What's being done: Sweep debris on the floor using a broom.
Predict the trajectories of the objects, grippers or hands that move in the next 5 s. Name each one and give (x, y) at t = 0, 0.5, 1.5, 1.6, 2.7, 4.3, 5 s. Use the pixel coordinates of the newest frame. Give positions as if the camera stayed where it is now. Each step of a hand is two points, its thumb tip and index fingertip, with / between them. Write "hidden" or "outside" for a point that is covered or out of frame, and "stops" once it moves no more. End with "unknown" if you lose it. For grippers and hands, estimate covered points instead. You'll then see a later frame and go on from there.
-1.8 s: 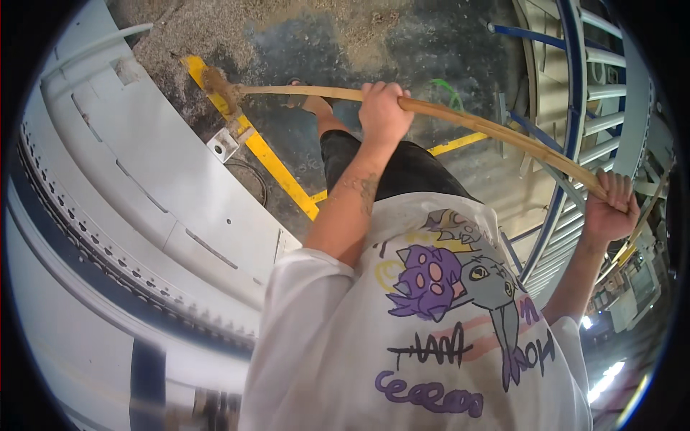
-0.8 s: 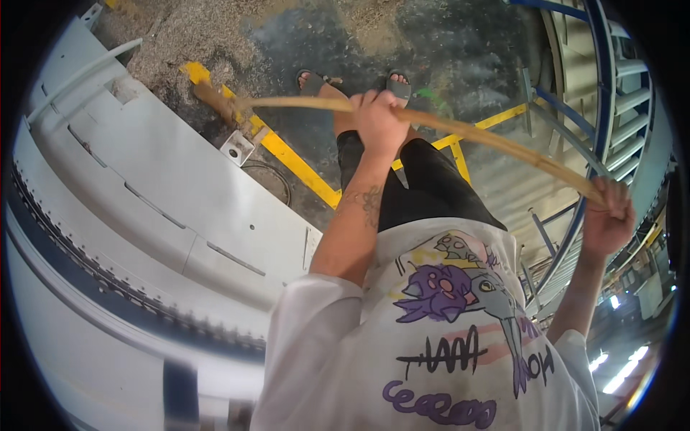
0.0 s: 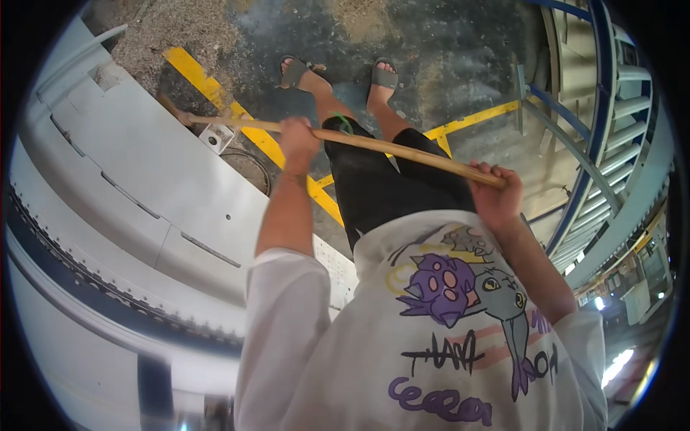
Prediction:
bamboo-handled broom: (336, 137) (429, 88) (363, 99) (352, 98) (420, 50) (313, 104) (378, 35)
left hand: (309, 129)/(308, 125) (411, 82)/(401, 81) (353, 101)/(343, 91) (346, 100)/(335, 92) (406, 37)/(387, 43) (299, 90)/(289, 100) (363, 16)/(344, 28)
right hand: (500, 166)/(500, 174) (639, 176)/(638, 181) (532, 190)/(532, 185) (522, 185)/(524, 184) (620, 150)/(619, 151) (474, 140)/(472, 138) (604, 142)/(604, 136)

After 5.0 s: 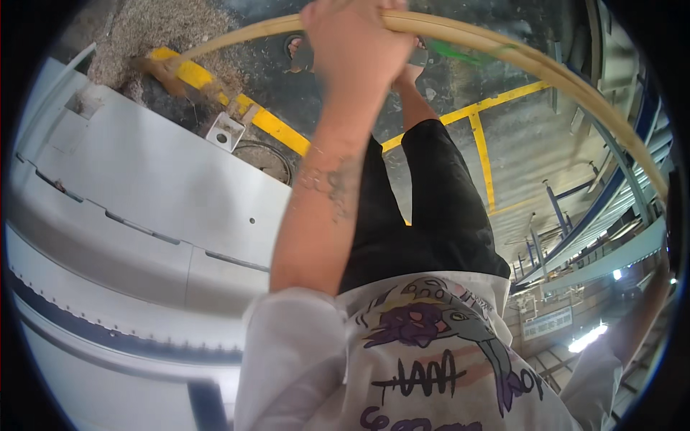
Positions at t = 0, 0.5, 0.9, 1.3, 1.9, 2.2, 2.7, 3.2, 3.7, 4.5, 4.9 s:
bamboo-handled broom: (426, 25) (408, 102) (407, 59) (396, 127) (591, 253) (406, 373) (355, 369) hidden hidden hidden hidden
left hand: outside/(380, 16) (385, 83)/(379, 94) (385, 29)/(371, 47) (359, 101)/(354, 109) (553, 159)/(532, 175) (394, 203)/(381, 167) (416, 186)/(351, 179) (477, 162)/(355, 177) unknown
right hand: (657, 193)/(657, 182) (639, 192)/(643, 184) (645, 204)/(647, 195) (594, 206)/(598, 194) unknown

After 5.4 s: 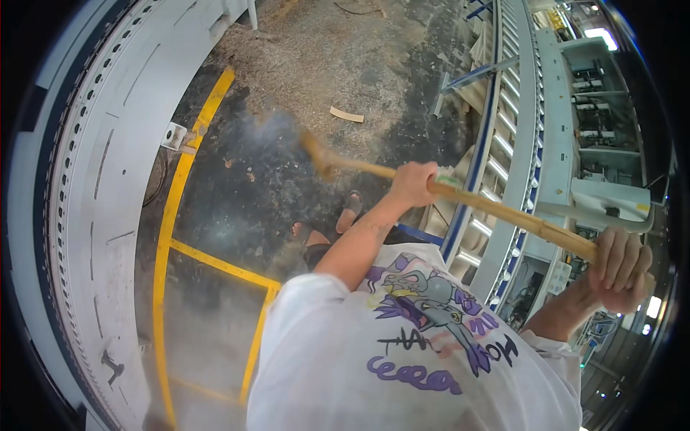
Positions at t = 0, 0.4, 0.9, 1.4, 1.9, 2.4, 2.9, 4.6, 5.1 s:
bamboo-handled broom: (444, 191) (482, 185) (520, 145) (468, 98) (320, 63) (350, 31) (284, 2) (278, 25) (317, 9)
left hand: (440, 180)/(430, 177) (476, 181)/(467, 183) (495, 148)/(489, 150) (429, 144)/(423, 132) (309, 103)/(301, 96) (350, 74)/(338, 66) (262, 46)/(262, 42) (281, 24)/(283, 19) (300, 62)/(302, 56)

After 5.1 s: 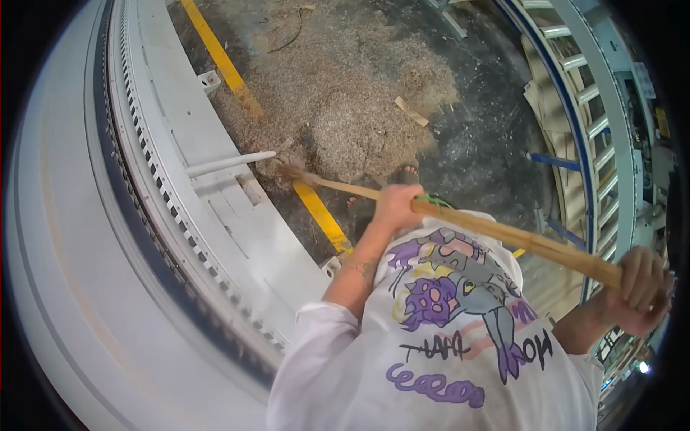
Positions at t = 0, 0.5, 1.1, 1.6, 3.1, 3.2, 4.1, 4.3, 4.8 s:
bamboo-handled broom: (431, 209) (401, 218) (401, 275) (371, 256) (422, 254) (382, 250) (427, 213) (376, 199) (446, 200)
left hand: (425, 205)/(419, 197) (396, 206)/(387, 204) (400, 258)/(401, 244) (359, 246)/(355, 238) (409, 252)/(404, 235) (394, 233)/(381, 221) (422, 205)/(405, 202) (364, 191)/(354, 197) (453, 185)/(437, 183)
right hand: (662, 294)/(655, 299) (670, 246)/(662, 262) unknown

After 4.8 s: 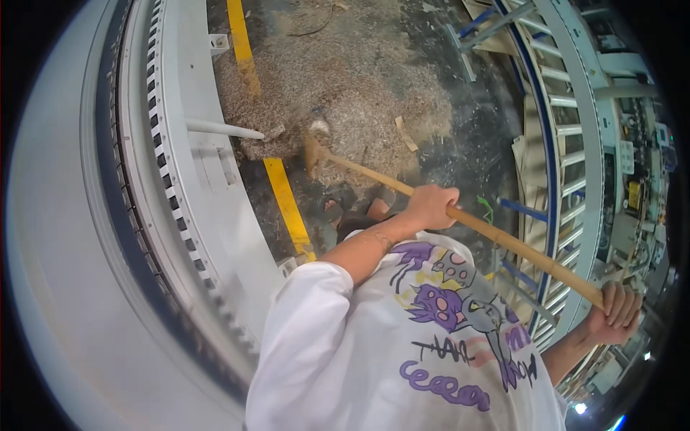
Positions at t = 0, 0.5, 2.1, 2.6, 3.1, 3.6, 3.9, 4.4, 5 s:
bamboo-handled broom: (464, 218) (383, 239) (481, 199) (517, 91) outside outside outside outside outside
left hand: (457, 208)/(444, 203) (377, 228)/(368, 223) (449, 202)/(436, 200) (466, 133)/(453, 135) outside outside outside outside outside
right hand: (637, 307)/(627, 320) (632, 298)/(618, 314) (663, 240)/(654, 254) unknown

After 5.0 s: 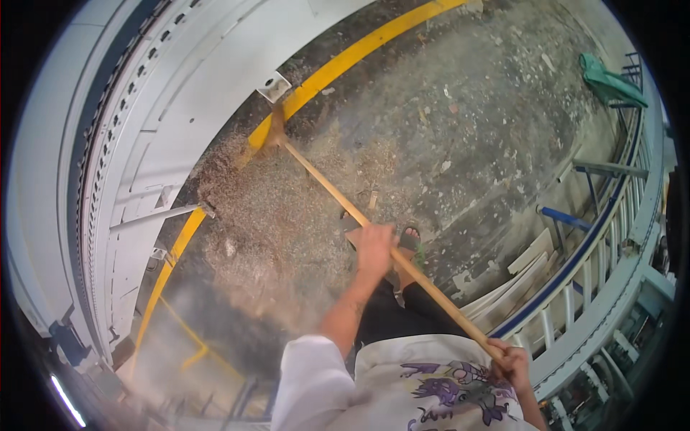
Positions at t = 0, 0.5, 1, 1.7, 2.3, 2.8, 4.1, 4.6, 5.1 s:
bamboo-handled broom: (360, 219) (342, 220) (295, 206) (329, 230) (268, 220) (331, 220) (328, 241) (267, 256) (303, 237)
left hand: (392, 240)/(392, 229) (336, 207)/(338, 200) (288, 199)/(290, 191) (324, 221)/(323, 216) (252, 216)/(245, 206) (333, 217)/(325, 218) (378, 249)/(375, 247) (321, 256)/(315, 253) (317, 232)/(311, 229)
right hand: (504, 359)/(503, 367) (430, 308)/(424, 307) (357, 253)/(361, 262) (419, 269)/(425, 275) (315, 245)/(324, 253) (420, 238)/(430, 239) (510, 289)/(524, 288) (444, 294)/(472, 298) (520, 221)/(556, 214)

